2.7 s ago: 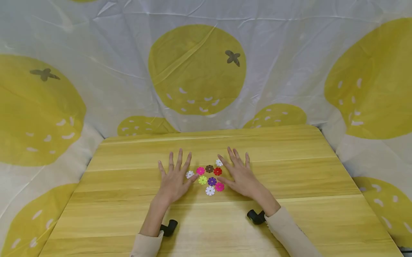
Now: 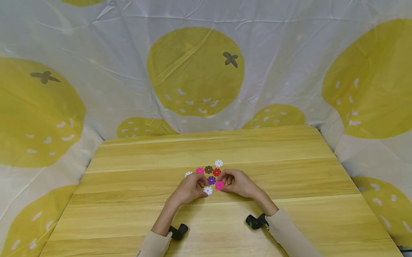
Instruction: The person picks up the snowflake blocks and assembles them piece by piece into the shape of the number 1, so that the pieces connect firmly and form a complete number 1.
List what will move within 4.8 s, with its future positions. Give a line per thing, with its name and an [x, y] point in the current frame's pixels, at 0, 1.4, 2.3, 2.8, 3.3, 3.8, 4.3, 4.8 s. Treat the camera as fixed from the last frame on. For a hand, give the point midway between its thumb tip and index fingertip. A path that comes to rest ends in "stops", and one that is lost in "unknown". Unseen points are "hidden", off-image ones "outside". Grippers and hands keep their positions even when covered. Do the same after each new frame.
white snowflake block: [208, 190] [207, 176] [206, 176] [205, 177] [199, 177] [192, 176] stops
pink snowflake block: [220, 185] [216, 174] [214, 174] [212, 175] [206, 175] [199, 174] stops
left hand: [203, 192] [203, 177] [203, 176] [203, 177] [204, 175] [196, 175] stops
right hand: [215, 186] [212, 172] [210, 174] [209, 175] [207, 175] [215, 173] [212, 173] [215, 173]

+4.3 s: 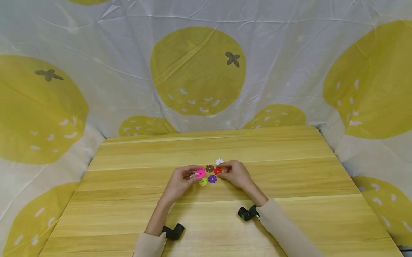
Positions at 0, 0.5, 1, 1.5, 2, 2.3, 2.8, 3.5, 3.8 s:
red snowflake block: [218, 171] [220, 173] [214, 172] [214, 172] [213, 171] [213, 171] [211, 174] [205, 173] [205, 173]
left hand: [198, 174] [199, 174] [202, 175] [202, 173] [203, 174] [203, 174] [207, 175] [201, 174] [201, 173]
right hand: [213, 172] [216, 172] [211, 171] [210, 172] [210, 171] [210, 171] [208, 171] [218, 163] [216, 163]

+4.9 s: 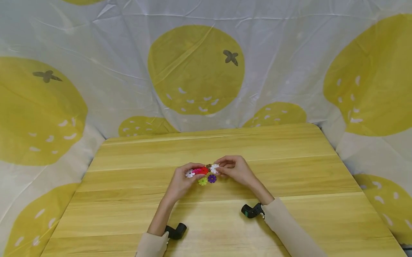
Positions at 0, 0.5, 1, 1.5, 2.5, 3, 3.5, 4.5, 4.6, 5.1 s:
white snowflake block: [190, 173] [190, 175] [190, 175] [191, 175] [197, 172] [191, 177] [174, 178] [163, 182] [164, 182] [169, 180]
pink snowflake block: [197, 171] [197, 173] [197, 173] [198, 173] [204, 172] [197, 175] [179, 176] [168, 180] [168, 179] [174, 177]
red snowflake block: [204, 171] [204, 172] [204, 172] [205, 173] [211, 172] [203, 175] [186, 176] [174, 178] [175, 177] [180, 176]
white snowflake block: [214, 168] [212, 170] [211, 173] [211, 173] [218, 172] [210, 175] [192, 174] [181, 175] [181, 175] [187, 174]
white snowflake block: hidden hidden hidden hidden hidden hidden hidden [189, 174] [189, 175] [199, 172]
left hand: [200, 172] [200, 173] [201, 173] [202, 174] [194, 172] [201, 176] [186, 177] [174, 179] [175, 178] [181, 176]
right hand: [212, 167] [210, 170] [208, 171] [208, 172] [214, 171] [206, 174] [198, 171] [185, 176] [185, 176] [194, 172]

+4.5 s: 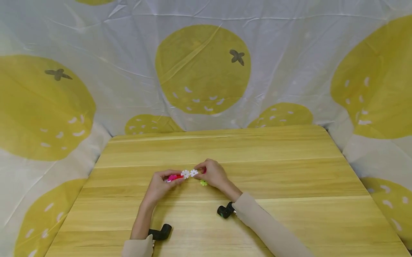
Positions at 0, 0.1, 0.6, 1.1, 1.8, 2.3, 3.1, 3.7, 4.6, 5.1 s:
pink snowflake block: [173, 178] [173, 177] [179, 176] [186, 175] hidden hidden hidden hidden hidden hidden
red snowflake block: [179, 176] [180, 176] [185, 174] [193, 175] [194, 176] [197, 177] [197, 177] [197, 175] [186, 174] [183, 174]
white snowflake block: [185, 173] [186, 173] [191, 172] [200, 172] [202, 172] [204, 173] [204, 173] [204, 173] [192, 171] [190, 172]
white snowflake block: [194, 173] [194, 173] [204, 171] [209, 169] [209, 171] [211, 171] [212, 172] [211, 173] [199, 170] [197, 171]
left hand: [179, 177] [179, 177] [186, 174] [194, 175] [195, 176] [198, 177] [199, 179] [203, 176] [197, 172] [194, 173]
right hand: [189, 174] [189, 175] [199, 170] [205, 169] [205, 170] [207, 170] [208, 171] [207, 172] [217, 166] [211, 167]

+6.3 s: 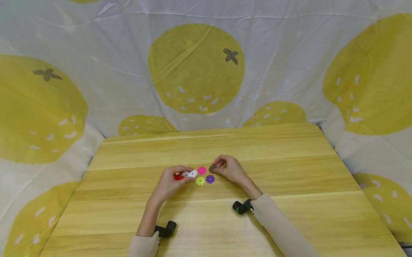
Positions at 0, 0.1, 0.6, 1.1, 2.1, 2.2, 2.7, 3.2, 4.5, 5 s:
brown snowflake block: [212, 168] [212, 169] [211, 170] hidden hidden hidden hidden hidden hidden [216, 178]
left hand: [190, 176] [190, 176] [187, 176] [188, 177] [194, 176] [194, 177] [194, 177] [193, 177] [199, 174] [193, 174]
right hand: [210, 168] [209, 168] [206, 169] [197, 171] [201, 172] [201, 172] [199, 174] [199, 173] [203, 170] [216, 173]

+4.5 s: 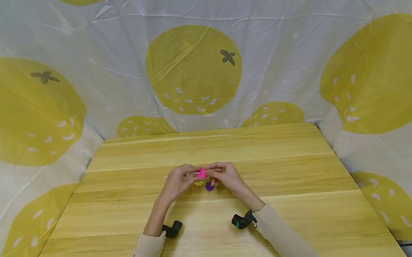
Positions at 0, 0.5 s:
right hand: [201, 171] [214, 174]

